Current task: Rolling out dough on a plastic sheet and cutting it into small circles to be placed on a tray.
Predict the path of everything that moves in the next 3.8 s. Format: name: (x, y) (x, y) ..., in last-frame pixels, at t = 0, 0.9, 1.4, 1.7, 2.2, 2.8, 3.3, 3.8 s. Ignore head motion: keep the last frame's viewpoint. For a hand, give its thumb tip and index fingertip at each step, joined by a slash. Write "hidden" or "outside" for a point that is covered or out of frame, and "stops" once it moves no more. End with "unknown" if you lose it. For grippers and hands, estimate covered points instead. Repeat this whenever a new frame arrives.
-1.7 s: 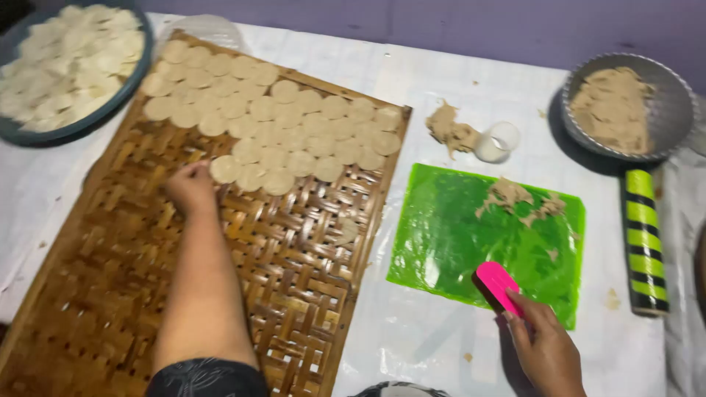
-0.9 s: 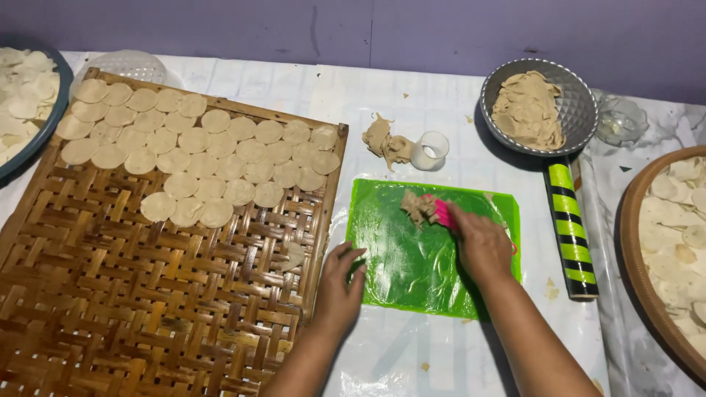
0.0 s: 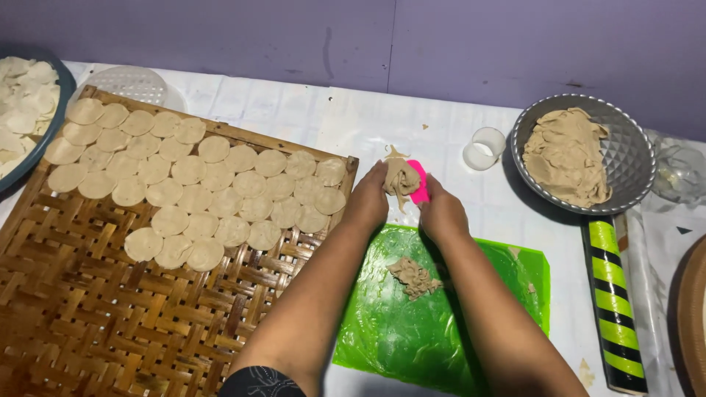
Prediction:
pink plastic spatula: (418, 185) (447, 314) (466, 324) (510, 351) outside stops
green and black striped rolling pin: (612, 302) (612, 302) (612, 302) (612, 302) (595, 299) (475, 315) (431, 285) (428, 297)
main piece of beige dough: (414, 278) (407, 283) (436, 283) (448, 296) (449, 311) (416, 331) (430, 303) (425, 305)
left hand: (378, 184)/(383, 162) (391, 299)/(378, 269) (432, 283)/(419, 250) (455, 303)/(444, 260) (432, 290)/(428, 252) (392, 284)/(390, 248) (400, 262)/(391, 229) (398, 269)/(392, 237)
right hand: (424, 203)/(430, 174) (454, 327)/(439, 292) (477, 354)/(463, 308) (508, 388)/(493, 332) (585, 347)/(638, 330) (520, 378)/(526, 336) (462, 282)/(480, 258) (460, 297)/(479, 268)

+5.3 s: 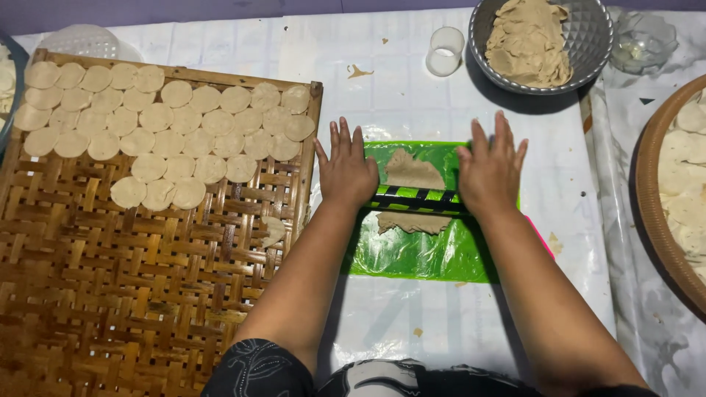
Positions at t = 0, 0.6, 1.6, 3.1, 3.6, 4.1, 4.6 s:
green and black striped rolling pin: (417, 200) (407, 225) (412, 196) (408, 283) (408, 275) (408, 196) (401, 210)
main piece of beige dough: (415, 191) (410, 195) (408, 210) (409, 221) (410, 223) (406, 221) (402, 227)
left hand: (369, 160)/(354, 124) (368, 213)/(355, 181) (380, 151)/(361, 125) (369, 264)/(355, 229) (360, 286)/(358, 259) (377, 161)/(363, 135) (375, 178)/(358, 144)
right hand: (462, 146)/(476, 124) (441, 209)/(462, 180) (442, 156)/(455, 127) (439, 268)/(449, 233) (461, 290)/(459, 259) (429, 162)/(442, 129) (414, 228)/(424, 186)

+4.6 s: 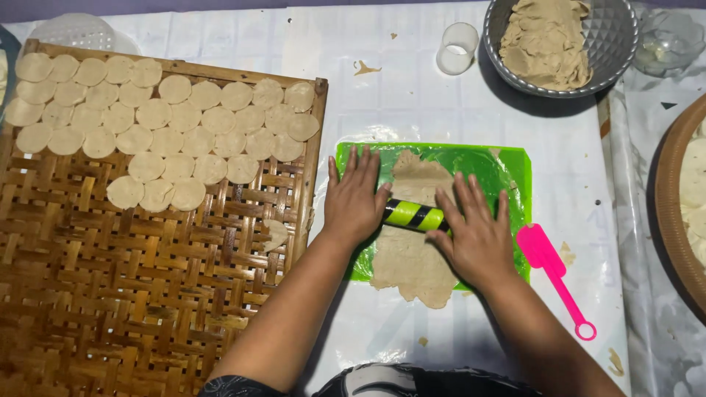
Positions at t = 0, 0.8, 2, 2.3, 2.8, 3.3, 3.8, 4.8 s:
green and black striped rolling pin: (416, 216) (541, 179) (425, 171) (424, 206) (422, 183) (424, 140) (432, 157) (424, 175)
main piece of beige dough: (415, 232) (429, 235) (422, 232) (420, 235) (421, 227) (418, 220) (424, 224) (421, 217)
left hand: (387, 178)/(370, 142) (415, 221)/(418, 218) (395, 140)/(383, 112) (393, 211)/(381, 175) (393, 174)/(378, 140) (385, 95)/(368, 67) (386, 130)/(393, 97) (380, 126)/(367, 99)
right hand: (428, 233)/(440, 189) (554, 232)/(583, 196) (443, 143)/(468, 108) (441, 222)/(475, 177) (443, 180)/(471, 141) (455, 84)/(474, 80) (458, 184)/(466, 151) (446, 124)/(462, 95)

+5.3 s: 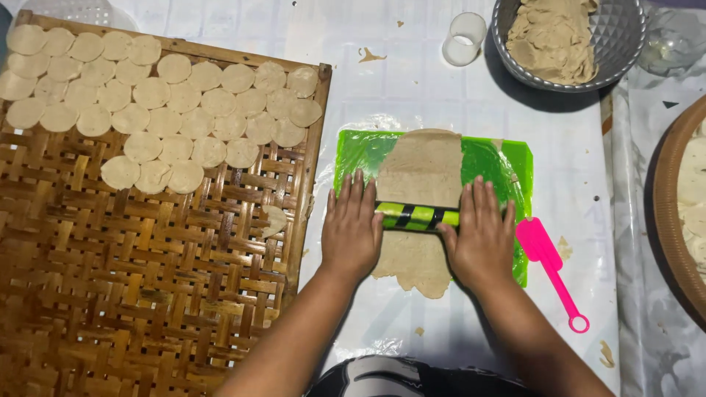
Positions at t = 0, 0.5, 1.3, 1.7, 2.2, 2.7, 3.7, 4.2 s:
green and black striped rolling pin: (417, 217) (419, 188) (418, 172) (415, 202) (416, 189) (420, 135) (411, 183) (420, 188)
left hand: (379, 216)/(369, 181) (387, 160)/(378, 129) (380, 140)/(368, 108) (376, 215)/(368, 178) (382, 197)/(372, 159) (386, 90)/(373, 60) (386, 208)/(362, 166) (388, 126)/(356, 100)
right hand: (440, 224)/(468, 189) (446, 173)/(465, 139) (441, 145)/(470, 109) (433, 223)/(475, 181) (432, 211)/(473, 167) (439, 87)/(458, 61) (433, 203)/(464, 162) (454, 126)/(481, 95)

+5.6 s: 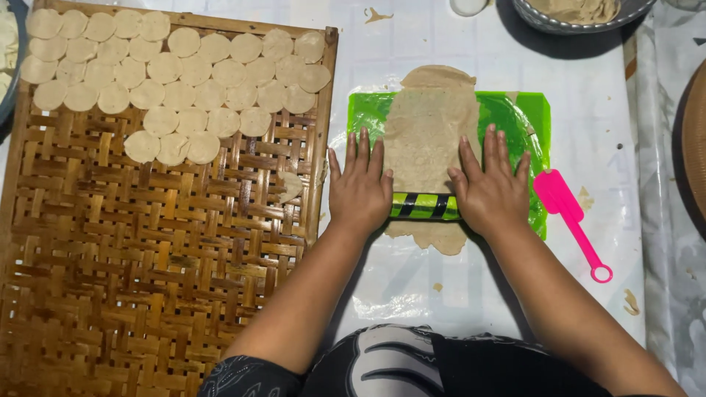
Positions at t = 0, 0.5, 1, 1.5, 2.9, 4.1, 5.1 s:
pink plastic spatula: (571, 221) (571, 221) (571, 221) (557, 217) (511, 252) (519, 90) (563, 204)
green and black striped rolling pin: (425, 206) (421, 253) (596, 155) (609, 163) stops
rounded strip of dough: hidden hidden hidden hidden hidden (431, 82) (407, 44)
left hand: (387, 172)/(375, 139) (389, 265)/(379, 229) (410, 283)/(416, 251) (411, 283)/(418, 254) (386, 272)/(389, 251) (366, 236)/(375, 249) (397, 59)/(395, 47)
right hand: (451, 169)/(463, 138) (453, 265)/(461, 223) (595, 217)/(642, 197) (559, 249)/(565, 217) (512, 259)/(515, 250) (524, 96)/(524, 94) (564, 216)/(567, 209)

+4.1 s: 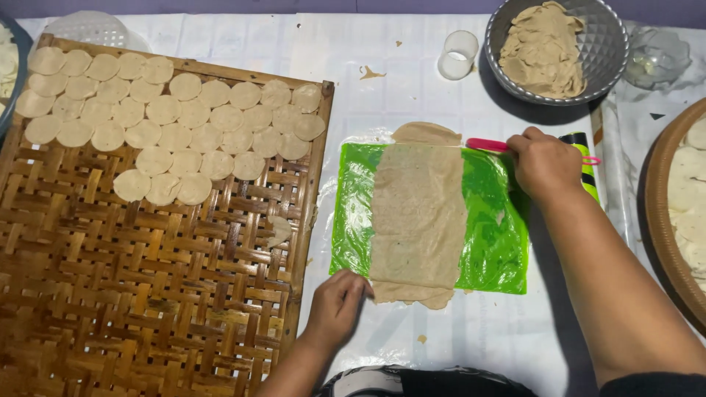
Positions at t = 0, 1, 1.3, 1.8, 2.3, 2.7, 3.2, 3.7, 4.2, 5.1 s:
pink plastic spatula: (507, 148) (551, 259) (525, 262) (513, 327) (452, 323) (481, 308) (507, 304) (479, 324) (463, 333) (545, 291)
green and black striped rolling pin: (585, 176) (585, 176) (585, 176) (585, 176) (585, 176) (585, 176) (585, 176) (585, 176) (585, 176) (583, 214)
rounded strip of dough: (426, 133) (406, 102) (375, 160) (364, 171) (370, 179) (370, 179) (370, 179) (370, 169) (379, 190) (367, 186)
ragged strip of dough: (411, 294) (411, 294) (411, 294) (411, 294) (418, 310) (395, 293) (377, 213) hidden hidden hidden
left hand: (360, 281)/(368, 294) (396, 114)/(394, 104) (368, 159)/(364, 152) (357, 190)/(339, 167) (428, 335)/(412, 297) (389, 300)/(398, 276) (370, 207)/(385, 201) (366, 174)/(361, 145) (369, 194)/(381, 179) (319, 202)/(330, 167)
right hand: (512, 153)/(512, 150) (552, 269)/(555, 262) (529, 272)/(531, 265) (515, 323)/(523, 324) (454, 325)/(467, 326) (480, 315)/(493, 316) (510, 309)/(519, 305) (486, 334)/(490, 327) (480, 346)/(460, 320) (573, 253)/(604, 230)

